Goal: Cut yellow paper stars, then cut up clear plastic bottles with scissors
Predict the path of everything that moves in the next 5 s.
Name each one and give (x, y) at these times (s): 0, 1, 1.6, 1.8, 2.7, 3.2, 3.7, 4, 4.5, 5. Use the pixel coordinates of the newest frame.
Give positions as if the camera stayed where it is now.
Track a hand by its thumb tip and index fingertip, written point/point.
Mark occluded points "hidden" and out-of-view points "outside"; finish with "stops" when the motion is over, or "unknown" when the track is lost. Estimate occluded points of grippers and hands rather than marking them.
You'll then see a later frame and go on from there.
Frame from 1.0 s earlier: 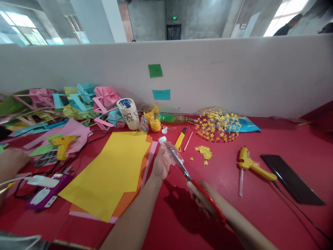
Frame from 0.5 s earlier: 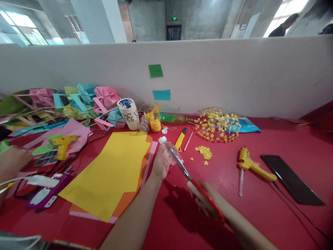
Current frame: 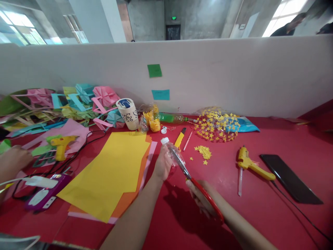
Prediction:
clear plastic bottle top with white cap: (172, 153) (173, 154) (174, 155) (174, 155) (171, 151) (184, 161) (184, 162) (185, 164) (185, 161) (183, 154)
red-handled scissors: (194, 181) (194, 180) (194, 180) (195, 180) (206, 164) (210, 159) (199, 166) (199, 165) (202, 169) (199, 165)
left hand: (167, 145)/(171, 145) (170, 147)/(173, 146) (172, 148)/(175, 147) (171, 149)/(174, 147) (164, 145)/(168, 144) (177, 149)/(182, 151) (181, 158)/(185, 153) (182, 158)/(185, 156) (182, 160)/(183, 153) (180, 157)/(181, 148)
right hand: (184, 179)/(193, 196) (185, 178)/(194, 194) (186, 178)/(193, 194) (185, 178)/(194, 194) (196, 166)/(201, 179) (197, 164)/(202, 174) (195, 170)/(203, 173) (195, 171)/(204, 174) (197, 171)/(205, 175) (195, 170)/(203, 174)

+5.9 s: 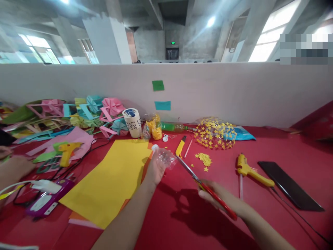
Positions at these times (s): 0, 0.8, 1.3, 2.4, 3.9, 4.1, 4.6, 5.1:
clear plastic bottle top with white cap: (165, 157) (164, 156) (167, 157) (168, 158) (173, 162) stops
red-handled scissors: (203, 185) (201, 191) (198, 190) stops
left hand: (158, 149)/(163, 150) (158, 149)/(164, 151) (162, 151)/(166, 151) (164, 151)/(168, 152) (167, 153)/(174, 156) (166, 153)/(173, 156) (169, 156)/(174, 155) (169, 156)/(174, 155)
right hand: (196, 193)/(206, 198) (193, 194)/(203, 207) (193, 193)/(201, 207) (189, 190)/(199, 204) (188, 188)/(197, 204) stops

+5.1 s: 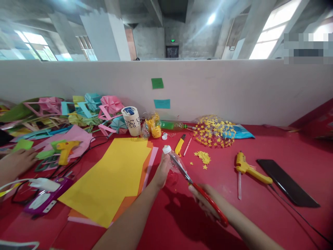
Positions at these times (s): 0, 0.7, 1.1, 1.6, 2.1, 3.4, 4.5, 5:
clear plastic bottle top with white cap: (173, 160) (171, 157) (162, 154) (164, 154) (165, 155) (164, 154) (170, 158) (169, 158)
red-handled scissors: (195, 186) (195, 185) (204, 185) (199, 186) (198, 186) (197, 188) (194, 188) (193, 187)
left hand: (168, 154)/(173, 153) (165, 151)/(168, 150) (156, 147)/(161, 147) (162, 150)/(164, 149) (162, 150)/(165, 150) (163, 151)/(163, 149) (167, 152)/(168, 152) (164, 149)/(169, 151)
right hand: (187, 184)/(196, 199) (189, 184)/(196, 200) (197, 189)/(207, 199) (192, 189)/(201, 202) (190, 188)/(200, 202) (187, 188)/(200, 202) (186, 187)/(196, 203) (185, 186)/(195, 201)

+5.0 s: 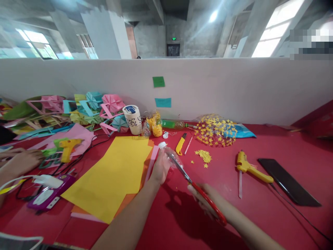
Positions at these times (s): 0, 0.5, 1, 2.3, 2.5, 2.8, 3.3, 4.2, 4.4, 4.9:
clear plastic bottle top with white cap: (170, 156) (173, 157) (175, 159) (163, 153) (164, 153) (165, 154) stops
red-handled scissors: (194, 185) (195, 184) (195, 183) (203, 185) (200, 185) (200, 184) (199, 184) (197, 185) stops
left hand: (165, 148)/(170, 150) (168, 150)/(173, 151) (171, 152)/(174, 153) (159, 147)/(162, 147) (161, 148)/(163, 147) (163, 148)/(165, 148) stops
right hand: (186, 184)/(196, 199) (185, 183)/(197, 198) (188, 182)/(195, 197) (196, 189)/(207, 199) (194, 189)/(204, 200) (193, 185)/(202, 199) (192, 186)/(201, 200) (189, 185)/(200, 200) stops

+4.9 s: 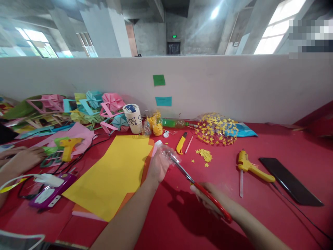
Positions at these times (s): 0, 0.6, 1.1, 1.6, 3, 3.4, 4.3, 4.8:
clear plastic bottle top with white cap: (167, 153) (170, 155) (172, 156) (173, 158) (175, 159) (175, 159) (163, 152) (165, 153)
red-handled scissors: (197, 185) (197, 185) (196, 183) (196, 182) (197, 182) (198, 181) (205, 185) (199, 184)
left hand: (162, 146)/(167, 148) (166, 147)/(170, 149) (168, 149)/(172, 150) (170, 150)/(172, 150) (172, 152)/(174, 150) (173, 153)/(175, 150) (157, 145)/(162, 146) (164, 148)/(166, 148)
right hand: (189, 185)/(200, 199) (188, 187)/(200, 198) (188, 182)/(198, 198) (190, 181)/(197, 197) (189, 181)/(199, 196) (189, 180)/(199, 196) (196, 190)/(209, 199) (192, 185)/(200, 199)

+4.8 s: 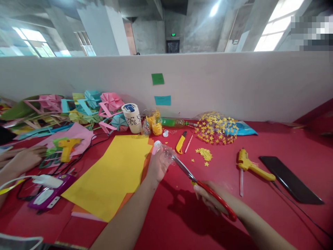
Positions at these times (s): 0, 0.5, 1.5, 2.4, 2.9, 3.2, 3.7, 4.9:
clear plastic bottle top with white cap: (165, 153) (167, 153) (165, 153) (168, 153) (170, 155) (171, 155) (172, 157) (175, 159)
left hand: (164, 147)/(166, 147) (165, 148)/(166, 147) (159, 145)/(164, 146) (163, 147)/(166, 147) (167, 148)/(170, 149) (167, 148)/(170, 148) (169, 149)/(170, 149) (172, 152)/(175, 151)
right hand: (192, 185)/(200, 199) (191, 185)/(199, 199) (187, 187)/(199, 198) (188, 184)/(198, 198) (189, 182)/(197, 198) (187, 182)/(198, 197) (189, 181)/(197, 197) (188, 179)/(196, 195)

